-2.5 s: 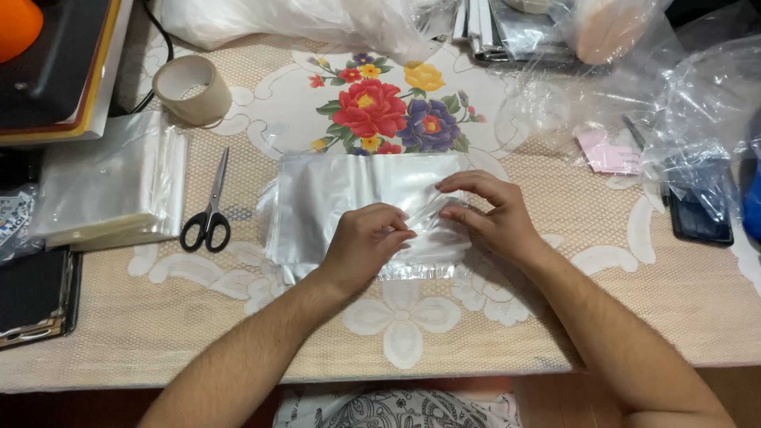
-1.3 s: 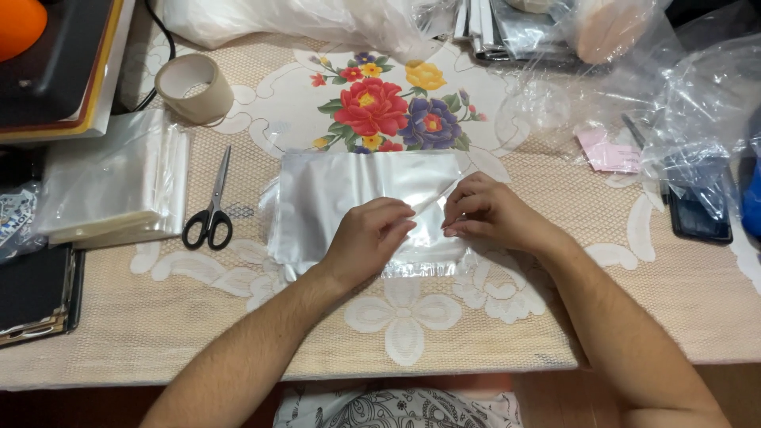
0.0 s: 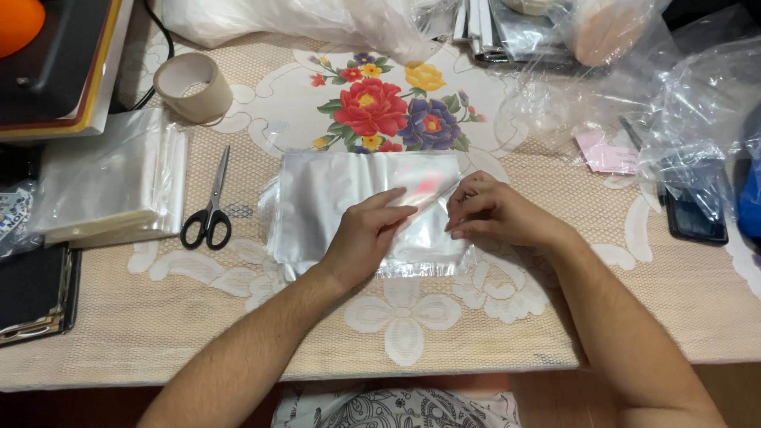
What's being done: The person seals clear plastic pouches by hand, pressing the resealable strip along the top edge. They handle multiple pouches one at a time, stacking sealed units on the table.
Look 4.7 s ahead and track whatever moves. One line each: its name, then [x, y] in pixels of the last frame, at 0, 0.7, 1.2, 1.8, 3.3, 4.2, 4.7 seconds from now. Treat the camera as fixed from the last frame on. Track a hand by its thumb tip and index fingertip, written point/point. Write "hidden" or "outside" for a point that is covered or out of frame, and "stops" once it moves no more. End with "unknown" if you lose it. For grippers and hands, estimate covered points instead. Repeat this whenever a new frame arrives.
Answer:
left hand: [402, 219]/[417, 206] [391, 215]/[395, 168] [423, 241]/[417, 222] [395, 217]/[408, 171] [394, 216]/[415, 200] [409, 224]/[407, 222] [406, 220]/[414, 211]
right hand: [450, 237]/[448, 228] [460, 233]/[453, 206] [445, 209]/[446, 206] [460, 237]/[452, 219] [457, 239]/[450, 223] [461, 200]/[463, 190] [451, 228]/[448, 221]

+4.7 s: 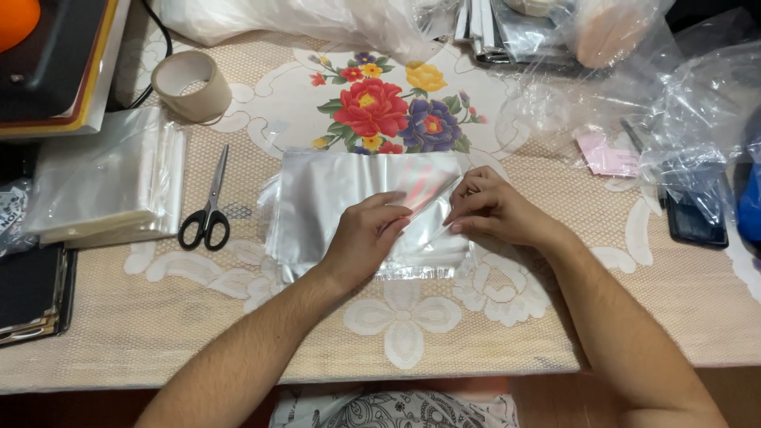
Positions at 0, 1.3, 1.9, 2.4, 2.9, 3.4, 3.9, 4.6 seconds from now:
clear plastic pouch: [371, 193] [371, 193] [375, 191] [375, 195] [376, 179] [394, 139] [364, 112] [360, 97]
left hand: [406, 221]/[414, 212] [409, 222]/[416, 215] [414, 235]/[413, 230] [409, 235]/[413, 233] [431, 238]/[407, 174] [318, 147]/[326, 139] [315, 96]/[308, 82] [412, 198]/[414, 171]
right hand: [451, 230]/[448, 222] [447, 223]/[445, 220] [453, 191]/[451, 195] [458, 157]/[431, 202] [440, 182]/[434, 178] [455, 134]/[446, 134] [426, 98]/[425, 101] [450, 189]/[437, 147]

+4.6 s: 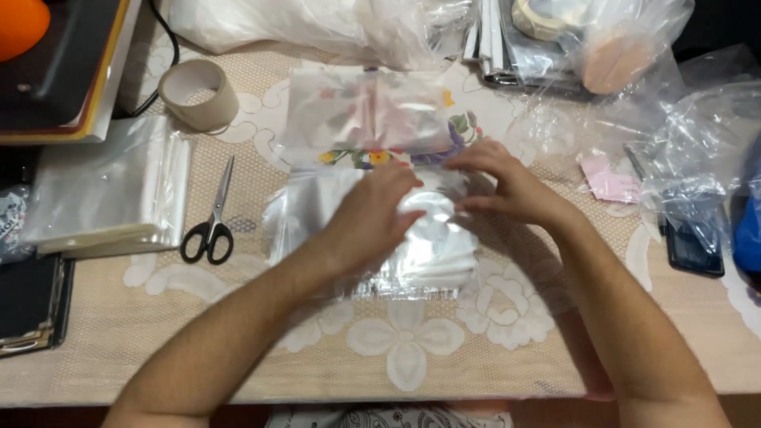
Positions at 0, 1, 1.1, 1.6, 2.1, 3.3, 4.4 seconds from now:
left hand: [418, 218]/[422, 191] [416, 230]/[420, 224] [411, 219]/[415, 199] [435, 254]/[429, 236] [432, 246]/[425, 236] [416, 229]/[433, 219] [425, 239]/[424, 235]
right hand: [456, 209]/[445, 166] [461, 206]/[457, 199] [469, 218]/[470, 205] [451, 240]/[452, 237] [456, 222]/[453, 230] [454, 226]/[454, 230] [457, 206]/[451, 212]

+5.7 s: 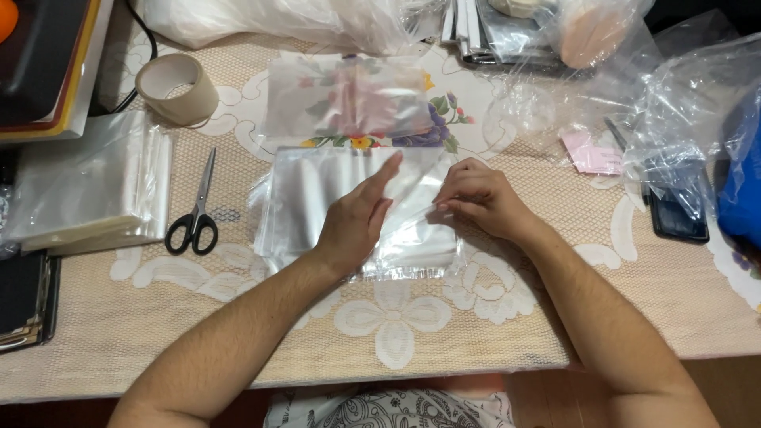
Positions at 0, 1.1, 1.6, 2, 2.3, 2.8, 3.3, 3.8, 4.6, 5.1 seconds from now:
left hand: [386, 200]/[395, 157] [385, 209]/[419, 179] [415, 233]/[408, 218] [403, 215]/[402, 216] [396, 207]/[413, 169] [410, 226]/[408, 223] [405, 222]/[402, 214] [408, 225]/[394, 218] [399, 208]/[411, 197] [406, 220]/[406, 214]
right hand: [436, 208]/[436, 204] [449, 240]/[439, 214] [439, 191]/[439, 197] [454, 190]/[456, 180] [446, 238]/[437, 216] [439, 195]/[442, 200] [441, 209]/[445, 175] [439, 211]/[438, 173] [438, 200]/[437, 198] [449, 186]/[454, 174]

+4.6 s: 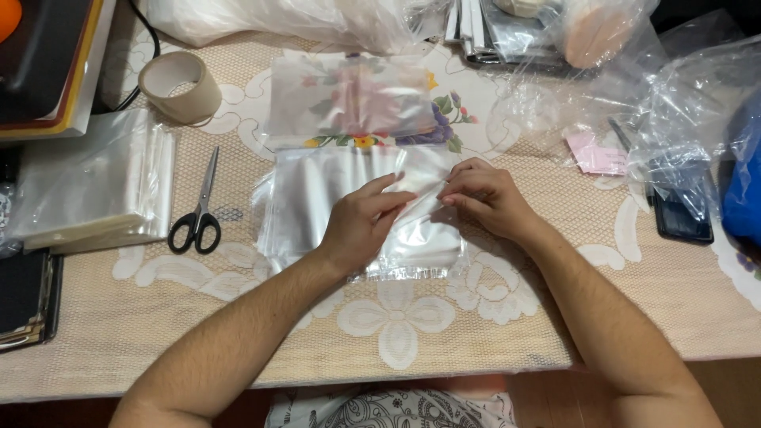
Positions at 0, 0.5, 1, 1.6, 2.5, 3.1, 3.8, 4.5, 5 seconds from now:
left hand: [402, 207]/[414, 196] [409, 219]/[409, 214] [407, 215]/[416, 203] [417, 223]/[411, 211] [397, 205]/[403, 164] [412, 218]/[410, 214] [407, 217]/[404, 215] [408, 218]/[415, 207] [413, 225]/[411, 219]
right hand: [441, 199]/[440, 197] [452, 185]/[457, 173] [443, 235]/[440, 224] [437, 194]/[438, 200] [449, 242]/[441, 226] [447, 246]/[435, 225] [454, 185]/[457, 174] [452, 250]/[433, 224] [439, 195]/[437, 201]

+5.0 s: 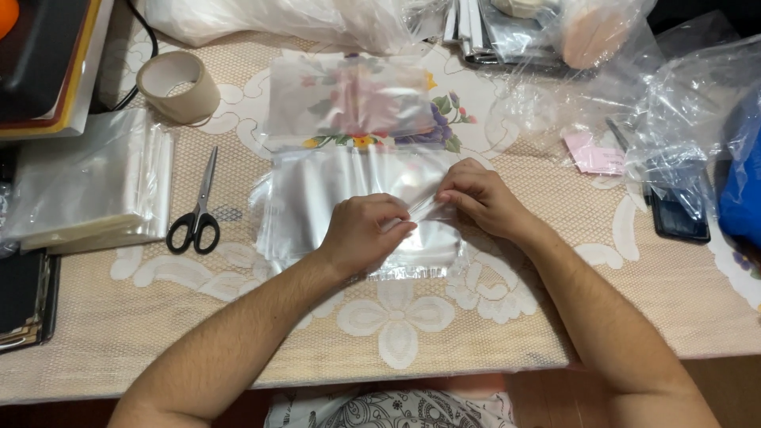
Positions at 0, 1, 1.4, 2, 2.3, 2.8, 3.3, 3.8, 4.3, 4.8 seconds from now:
clear plastic pouch: [363, 190] [363, 189] [359, 190] [358, 184] [366, 196] [372, 194] [370, 192] [388, 173] [376, 127] [356, 54]
left hand: [413, 225]/[410, 220] [399, 192]/[399, 194] [403, 200]/[405, 200] [399, 193]/[397, 192] [433, 239]/[441, 188] [401, 153]/[387, 135] [410, 169]/[398, 123] [321, 149]/[322, 135] [296, 90]/[305, 99] [210, 69]/[300, 94]
right hand: [438, 196]/[436, 201] [446, 198]/[451, 195] [474, 150]/[430, 195] [462, 154]/[417, 207] [464, 153]/[422, 189] [427, 194]/[421, 190] [428, 197]/[424, 189] [469, 141]/[466, 137] [440, 90]/[438, 82] outside

